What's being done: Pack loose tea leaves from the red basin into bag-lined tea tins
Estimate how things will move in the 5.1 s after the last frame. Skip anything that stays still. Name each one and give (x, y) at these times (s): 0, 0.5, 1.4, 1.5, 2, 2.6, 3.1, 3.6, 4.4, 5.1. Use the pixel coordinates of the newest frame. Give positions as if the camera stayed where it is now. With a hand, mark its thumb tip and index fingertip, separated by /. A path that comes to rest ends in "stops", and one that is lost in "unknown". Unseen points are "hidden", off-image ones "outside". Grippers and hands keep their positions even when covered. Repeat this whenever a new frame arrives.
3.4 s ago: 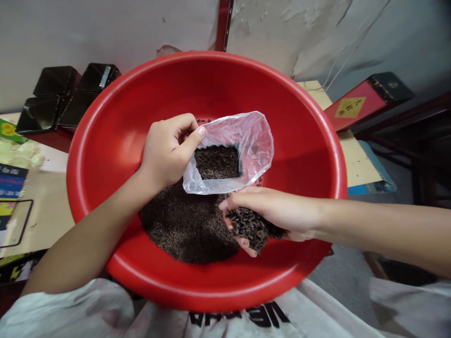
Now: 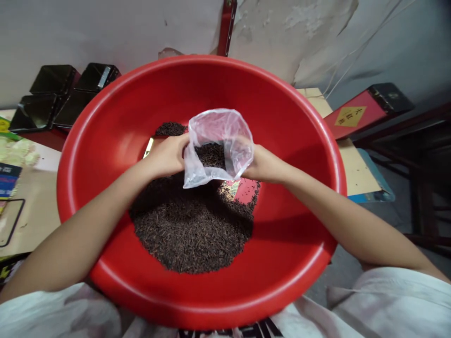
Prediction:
translucent plastic liner bag: (218, 146) (219, 153) (225, 151) (222, 153) (216, 160) (209, 156) (213, 157) (205, 158) stops
black tin lid with gold emblem: (152, 148) (152, 148) (152, 148) (152, 148) (152, 148) (152, 148) (152, 148) (159, 148) (165, 129) (178, 89)
left hand: (198, 163)/(198, 152) (215, 163)/(211, 156) (219, 175)/(216, 152) (218, 171)/(214, 147) (210, 160)/(205, 164) (225, 178)/(225, 172) (208, 176)/(218, 155) (172, 165)/(164, 165) unknown
right hand: (229, 176)/(220, 146) (227, 152)/(229, 154) (224, 153)/(227, 142) (222, 152)/(225, 147) (214, 170)/(205, 161) (223, 152)/(219, 156) (208, 187)/(210, 154) (216, 184)/(198, 153) (213, 151)/(207, 141) (219, 162)/(218, 163)

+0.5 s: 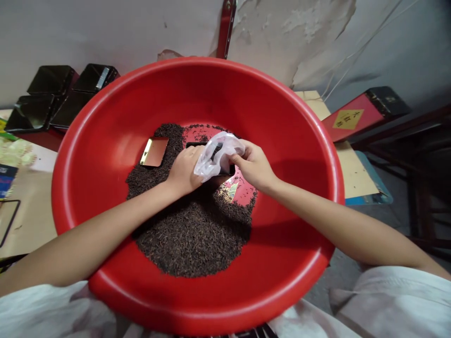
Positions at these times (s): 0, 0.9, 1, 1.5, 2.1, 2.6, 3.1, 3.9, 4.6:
red rectangular tea tin: (215, 171) (215, 171) (215, 171) (215, 171) (215, 171) (215, 171) (206, 172) (207, 176) (211, 173)
translucent plastic liner bag: (217, 155) (223, 153) (220, 155) (214, 162) (208, 158) (211, 159) (204, 159) stops
black tin lid with gold emblem: (154, 152) (154, 152) (154, 152) (154, 152) (154, 152) (154, 152) (157, 149) (163, 130) (175, 91)
left hand: (213, 165)/(209, 157) (216, 177)/(213, 154) (216, 173)/(212, 149) (208, 162)/(203, 166) (223, 180)/(223, 173) (205, 178)/(216, 157) (171, 166)/(162, 165) unknown
right hand: (225, 153)/(227, 156) (222, 155)/(225, 144) (220, 154)/(223, 148) (212, 172)/(203, 162) (221, 154)/(217, 158) (206, 188)/(208, 156) (214, 186)/(197, 154) (211, 153)/(205, 142) (217, 164)/(216, 164)

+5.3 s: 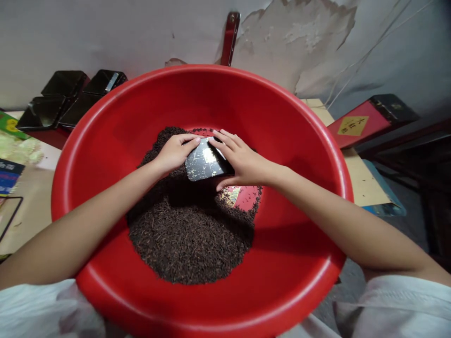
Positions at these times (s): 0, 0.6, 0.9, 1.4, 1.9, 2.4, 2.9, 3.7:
red rectangular tea tin: (210, 177) (210, 181) (210, 182) (213, 180) (212, 179) (211, 180) (217, 179) (427, 165)
black tin lid with gold emblem: (208, 161) (210, 163) (211, 161) (212, 162) (212, 156) (211, 159) (218, 160) outside
left hand: (201, 139)/(205, 141) (201, 187)/(212, 141) (204, 184)/(213, 143) (201, 162)/(194, 159) (199, 154)/(195, 154) (199, 133)/(203, 150) (210, 184)/(218, 143) unknown
right hand: (216, 188)/(206, 139) (215, 187)/(208, 142) (208, 189)/(208, 143) (224, 144)/(221, 152) (223, 140)/(221, 147) (224, 135)/(215, 150) (220, 132)/(212, 148) (387, 198)/outside

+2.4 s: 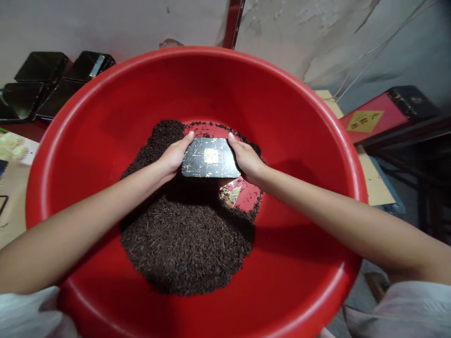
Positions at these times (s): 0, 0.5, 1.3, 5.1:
red rectangular tea tin: (211, 180) (216, 178) outside (361, 121)
black tin lid with gold emblem: (211, 158) (218, 158) hidden (390, 101)
left hand: (198, 128)/(203, 146) (210, 185)/(220, 139) unknown

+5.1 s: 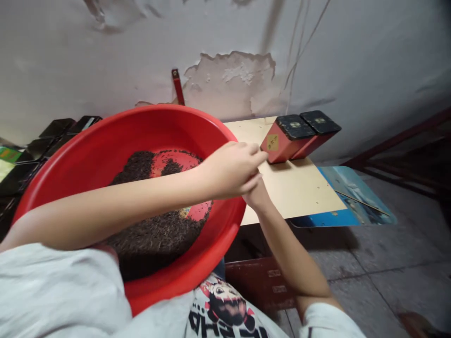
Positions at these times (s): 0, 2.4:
left hand: (255, 175)/(255, 171) (70, 208)/(76, 207)
right hand: (218, 169)/(210, 171) (141, 147)/(148, 159)

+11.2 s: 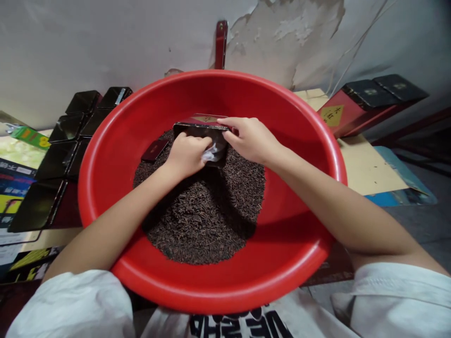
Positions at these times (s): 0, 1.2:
translucent plastic liner bag: (211, 152) (203, 143)
left hand: (202, 152)/(207, 150) (199, 155)/(198, 163)
right hand: (225, 134)/(213, 124) (204, 148)/(211, 138)

